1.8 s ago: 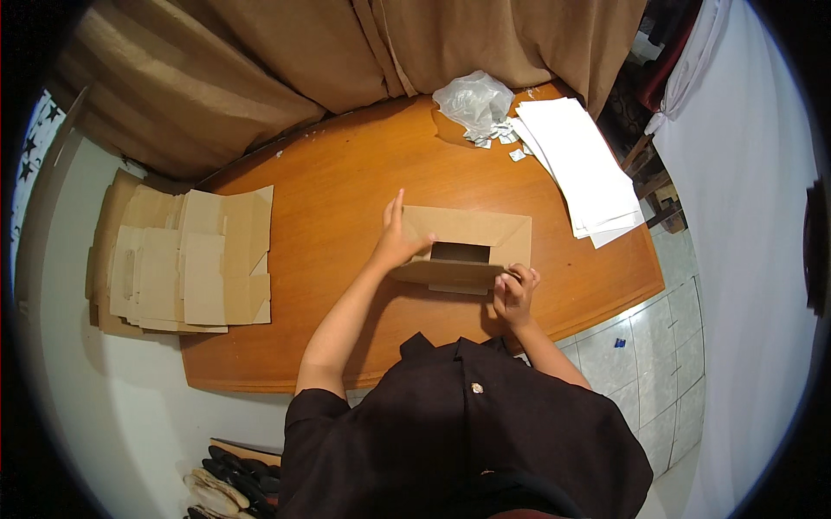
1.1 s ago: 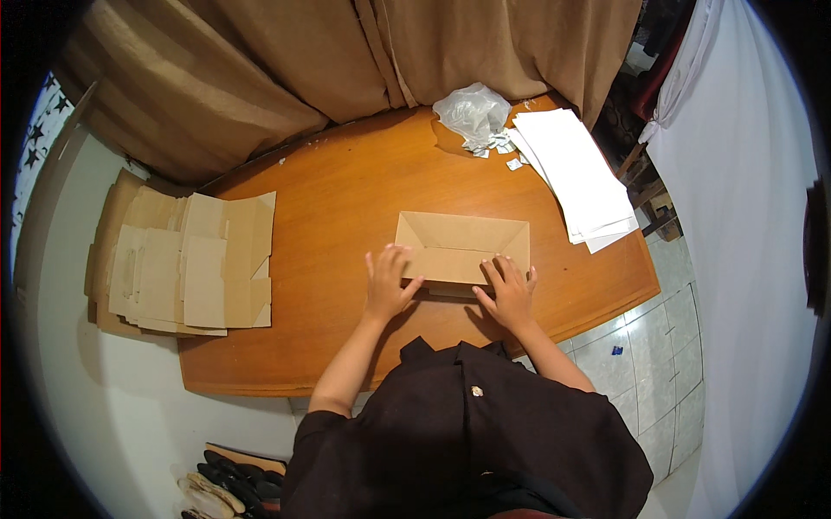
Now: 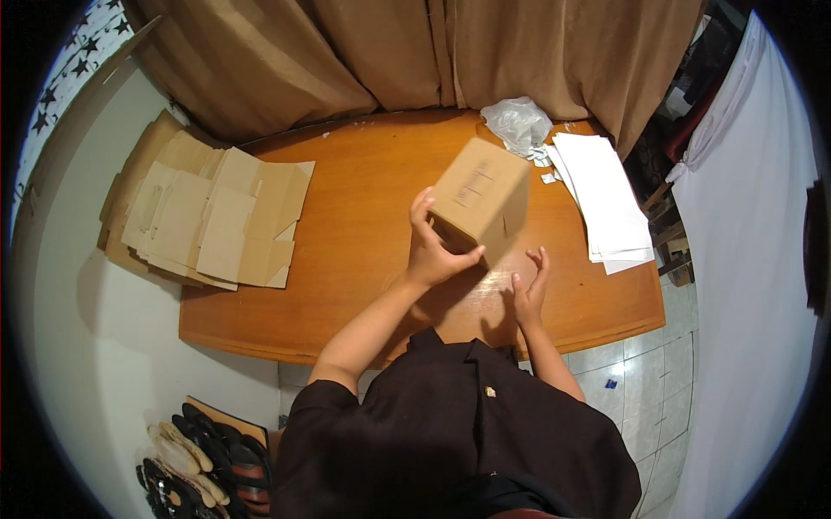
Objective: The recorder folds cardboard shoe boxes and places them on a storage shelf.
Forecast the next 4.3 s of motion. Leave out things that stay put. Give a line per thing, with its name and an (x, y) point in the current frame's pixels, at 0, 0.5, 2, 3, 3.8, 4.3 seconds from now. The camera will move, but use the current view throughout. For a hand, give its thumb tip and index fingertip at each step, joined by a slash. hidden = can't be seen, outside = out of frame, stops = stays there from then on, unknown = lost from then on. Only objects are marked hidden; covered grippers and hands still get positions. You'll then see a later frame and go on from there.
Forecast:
brown cardboard shoe box: (482, 201) (459, 232) (452, 239) stops
white paper sheet: (604, 193) (604, 193) (604, 193) (606, 197) (496, 224) (451, 238)
left hand: (478, 244)/(433, 198) (479, 290)/(503, 279) (439, 199)/(443, 186) (429, 268)/(430, 261) (441, 253)/(436, 256) (391, 257)/(387, 252)
right hand: (513, 275)/(539, 249) (522, 266)/(539, 243) (497, 302)/(501, 286) (580, 257)/(583, 254) (461, 302)/(461, 288) (478, 301)/(479, 290)

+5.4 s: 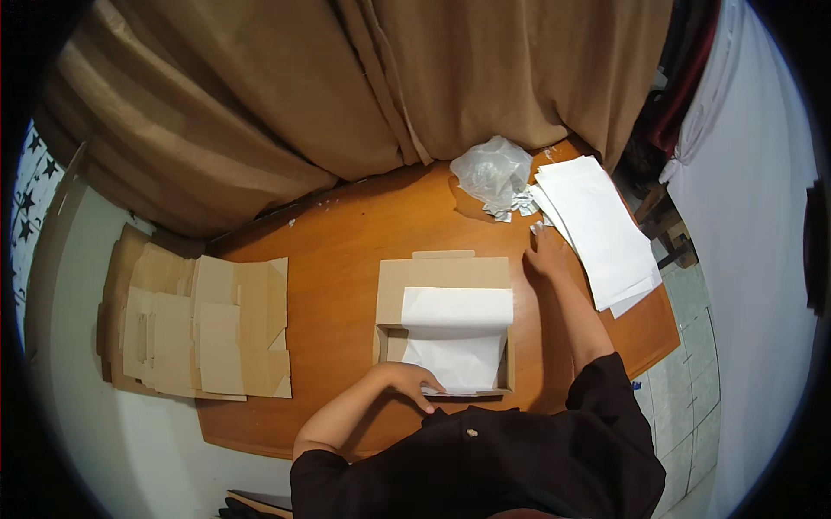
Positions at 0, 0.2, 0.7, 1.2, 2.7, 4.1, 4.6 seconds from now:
white paper sheet: (454, 337) (451, 332) (448, 335) (454, 358) (443, 377) (422, 375) (423, 375)
small silica gel packet: (536, 228) (530, 229) (537, 299) (507, 327) (476, 364) hidden hidden
left hand: (433, 411)/(439, 391) (432, 394)/(433, 388) (445, 365)/(444, 356) (422, 390)/(423, 379) (408, 353)/(415, 351) (426, 321)/(423, 314) (424, 330)/(421, 327)
right hand: (528, 250)/(534, 233) (521, 249)/(530, 232) (532, 304)/(535, 298) (513, 315)/(508, 309) (484, 342)/(485, 340) (449, 359)/(448, 355) (450, 356)/(451, 349)

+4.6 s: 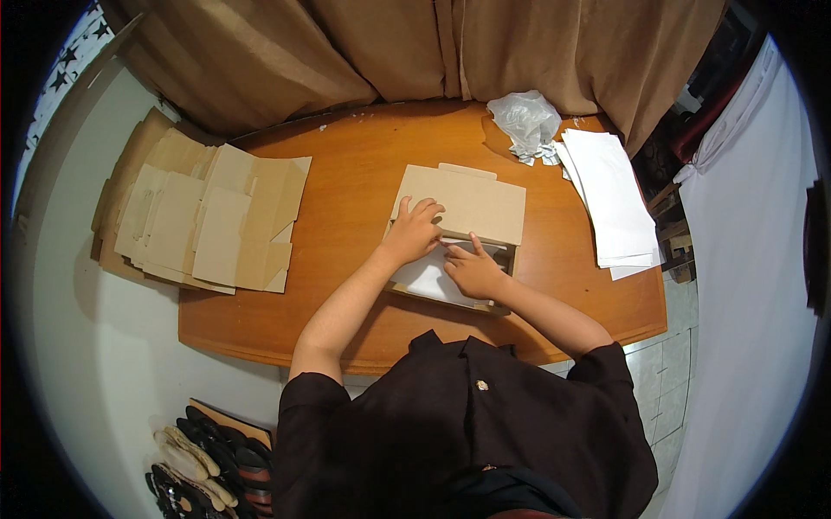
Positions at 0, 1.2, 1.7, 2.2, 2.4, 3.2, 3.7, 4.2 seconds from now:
brown cardboard shoe box: (456, 239) (452, 238) (470, 255) (465, 261) (466, 258) (463, 253) (460, 254) (431, 269)
white paper sheet: (432, 275) (452, 273) (452, 273) hidden hidden hidden hidden hidden
left hand: (436, 243)/(433, 240) (406, 299)/(399, 293) (429, 291)/(425, 288) (438, 297)/(419, 264) (443, 291)/(428, 257) (432, 286)/(433, 267) (428, 282)/(429, 267) (411, 297)/(390, 278)
right hand: (455, 277)/(456, 272) (517, 214)/(536, 203) (513, 256)/(558, 229) (492, 304)/(533, 268) (493, 300)/(530, 266) (492, 299)/(498, 279) (516, 262)/(531, 239) (481, 303)/(491, 284)

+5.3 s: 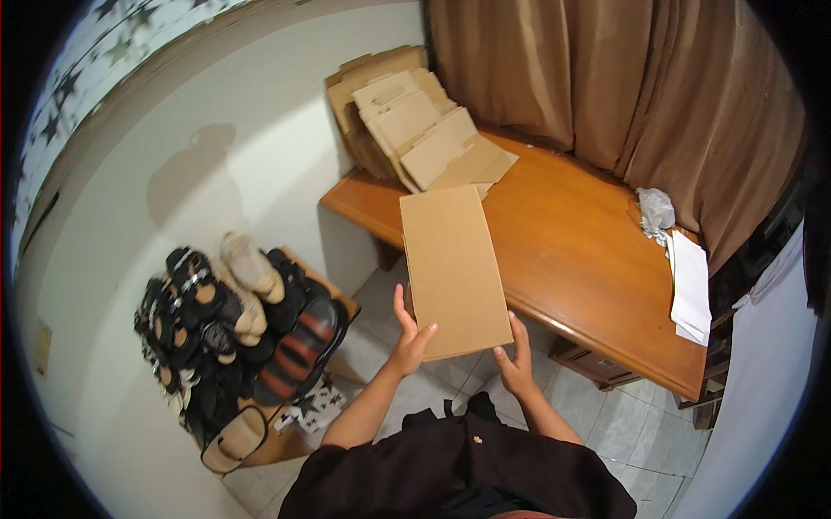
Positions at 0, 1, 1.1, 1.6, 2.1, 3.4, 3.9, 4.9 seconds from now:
brown cardboard shoe box: (453, 271) outside outside hidden hidden hidden hidden hidden
left hand: (432, 324)/(396, 287) outside outside unknown
right hand: (492, 349)/(509, 314) outside outside unknown

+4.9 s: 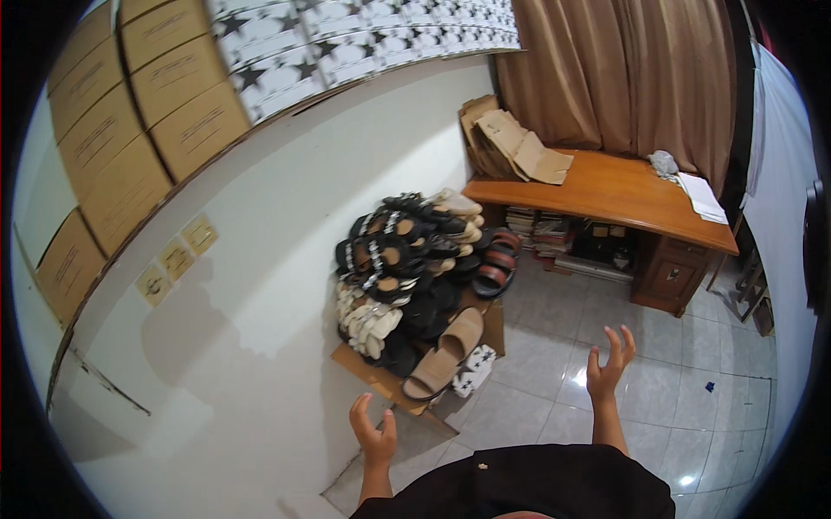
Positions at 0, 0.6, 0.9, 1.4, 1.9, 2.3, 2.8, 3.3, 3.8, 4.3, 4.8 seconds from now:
brown cardboard shoe box: (523, 148) (523, 148) (523, 148) (523, 148) (523, 148) (522, 152) (571, 142) (587, 162) (604, 173) (600, 168) (627, 166)
left hand: (390, 414)/(373, 397) (544, 336)/(543, 326) (557, 271)/(556, 262) (585, 212)/(585, 206) (554, 199)/(546, 189) (550, 197)/(544, 197) (545, 152)/(543, 153) (546, 161)/(544, 165) (549, 195)/(549, 207) (577, 169)/(582, 174) (598, 156)/(603, 160)
right hand: (595, 352)/(606, 333) (642, 315)/(647, 300) (636, 250)/(637, 239) (618, 226)/(620, 219) (602, 216)/(602, 212) (604, 204)/(604, 200) (599, 194)/(600, 199) (631, 182)/(624, 188) (642, 181)/(640, 182) (640, 176)/(638, 178) (660, 178)/(654, 182)

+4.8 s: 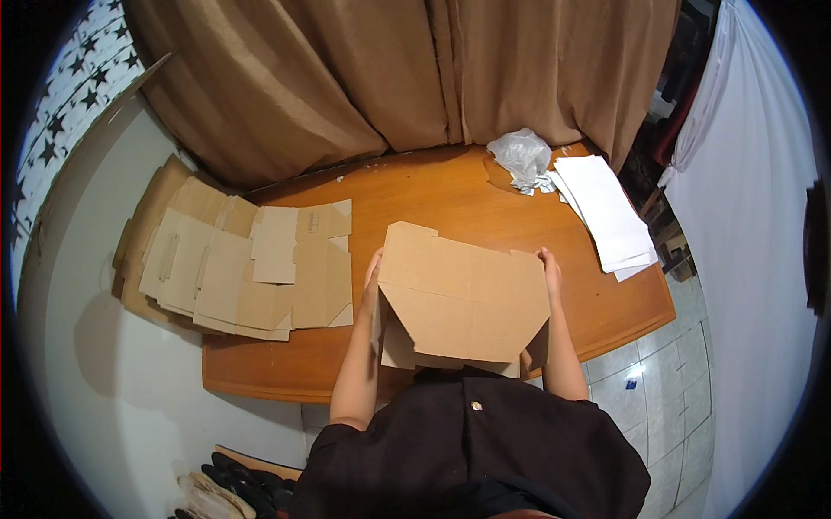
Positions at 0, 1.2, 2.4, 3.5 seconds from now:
brown cardboard shoe box: (462, 298) (473, 323) (490, 301) (482, 303)
left hand: (382, 260)/(398, 254) (400, 298)/(413, 299) (448, 338)/(461, 315) (429, 302)/(410, 275)
right hand: (544, 247)/(530, 259) (538, 290)/(523, 296) (541, 322)/(540, 312) (527, 301)/(526, 286)

